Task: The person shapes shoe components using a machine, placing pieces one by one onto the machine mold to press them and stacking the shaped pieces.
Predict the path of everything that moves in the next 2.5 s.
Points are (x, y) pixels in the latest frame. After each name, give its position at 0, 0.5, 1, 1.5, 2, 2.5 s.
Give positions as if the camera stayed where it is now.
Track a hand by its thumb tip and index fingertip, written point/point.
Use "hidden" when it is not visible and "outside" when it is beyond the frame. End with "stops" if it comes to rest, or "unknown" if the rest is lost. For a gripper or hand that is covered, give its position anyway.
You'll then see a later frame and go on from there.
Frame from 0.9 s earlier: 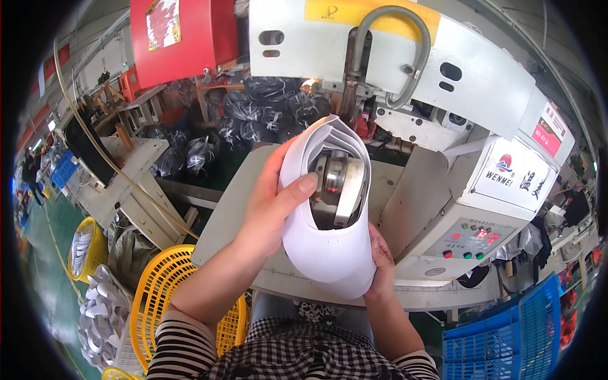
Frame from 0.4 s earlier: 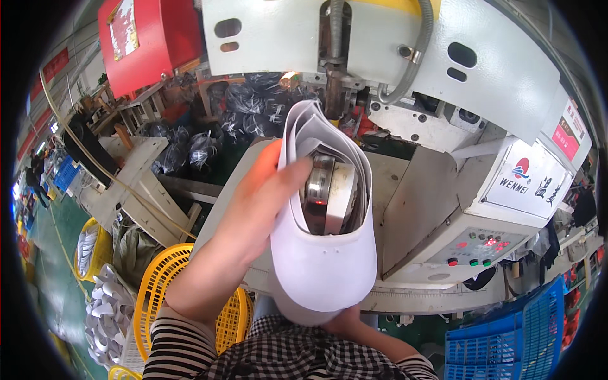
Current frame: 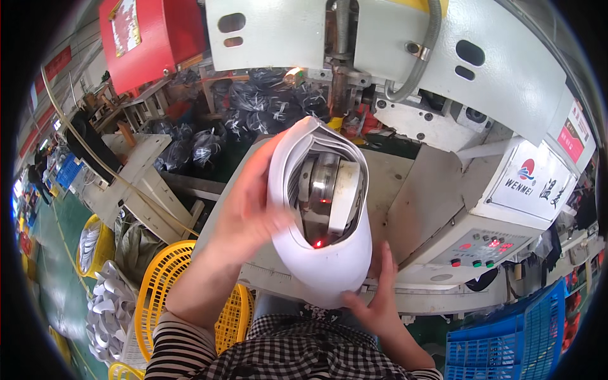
left hand: (299, 203)/(289, 131) (308, 158)/(313, 137) (302, 159)/(319, 139) (275, 222)/(309, 221) (280, 247)/(319, 226) (291, 265)/(321, 236)
right hand: (347, 299)/(376, 246) (333, 258)/(381, 206) (375, 241)/(371, 216) (381, 254)/(356, 241) (376, 231)/(351, 221) (381, 227)/(349, 224)

